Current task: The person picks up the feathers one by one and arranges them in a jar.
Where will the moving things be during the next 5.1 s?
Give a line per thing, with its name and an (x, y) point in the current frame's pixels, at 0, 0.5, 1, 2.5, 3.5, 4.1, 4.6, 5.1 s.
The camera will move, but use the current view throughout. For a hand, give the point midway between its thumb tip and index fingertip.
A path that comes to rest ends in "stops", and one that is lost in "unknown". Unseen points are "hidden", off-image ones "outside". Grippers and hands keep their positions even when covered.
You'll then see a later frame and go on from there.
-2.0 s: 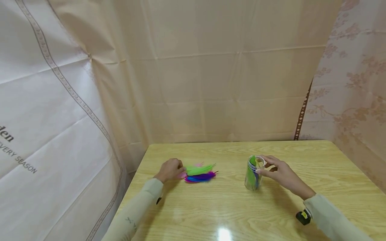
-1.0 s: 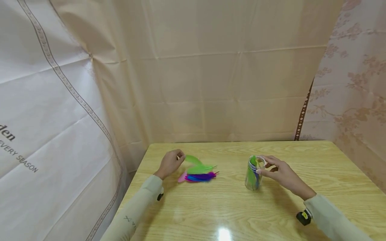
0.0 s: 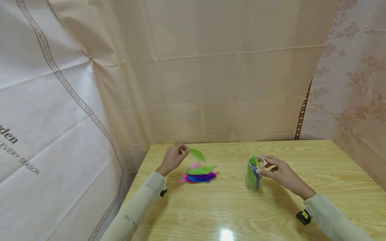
green feather: (198, 155) (200, 154) (204, 153) (217, 148) (228, 145) (237, 145) (245, 145) (251, 150)
left hand: (189, 150) (191, 149) (195, 148) (207, 143) (217, 140) (225, 139) (232, 139) (238, 143)

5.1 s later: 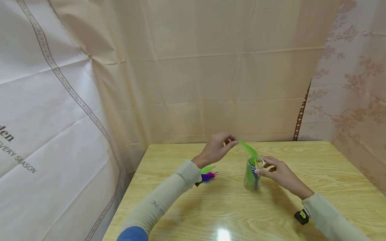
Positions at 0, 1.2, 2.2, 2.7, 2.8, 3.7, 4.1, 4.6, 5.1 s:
green feather: (250, 150) (253, 163) (251, 173) stops
left hand: (238, 143) (248, 157) (253, 164) (250, 159) (248, 158) (226, 157) (219, 157) (210, 159) (204, 161)

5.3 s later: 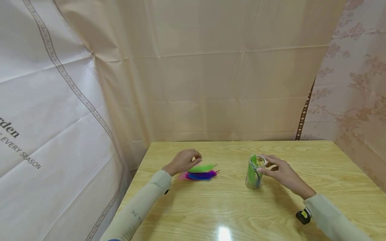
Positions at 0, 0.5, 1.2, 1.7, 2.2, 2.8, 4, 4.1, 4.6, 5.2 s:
green feather: (202, 169) (202, 169) (202, 169) (203, 168) (202, 168) (203, 168) (202, 162) (202, 161) (203, 159) (204, 154)
left hand: (202, 160) (197, 163) (193, 170) (192, 173) (192, 172) (193, 171) (192, 162) (192, 162) (193, 161) (194, 157)

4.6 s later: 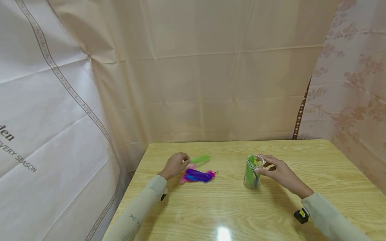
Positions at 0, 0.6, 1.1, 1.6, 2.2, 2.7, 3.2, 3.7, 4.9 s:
green feather: (201, 160) (202, 155) (206, 153) (208, 150) (211, 149) (219, 149) (225, 149) (232, 150) (248, 156)
left hand: (191, 162) (192, 158) (196, 155) (197, 152) (201, 149) (208, 148) (213, 149) (220, 149) (237, 152)

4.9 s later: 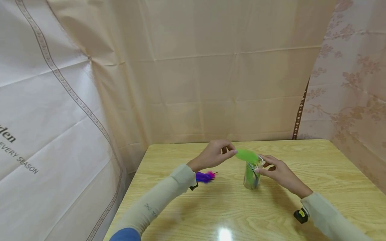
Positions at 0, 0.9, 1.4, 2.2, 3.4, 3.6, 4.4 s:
green feather: (247, 156) (252, 159) (253, 165) stops
left hand: (236, 153) (246, 154) (253, 158) (251, 154) (217, 156) (211, 157) (197, 163)

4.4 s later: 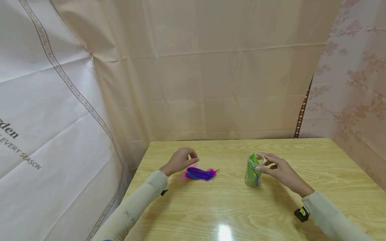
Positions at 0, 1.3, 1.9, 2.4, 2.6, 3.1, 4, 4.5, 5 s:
purple feather: (200, 172) (200, 172) (200, 172) (201, 172) (200, 173) (200, 171) (201, 165) (203, 161) (205, 156)
left hand: (199, 160) (191, 170) (192, 172) (191, 174) (190, 173) (191, 168) (194, 159) (194, 155) (195, 151)

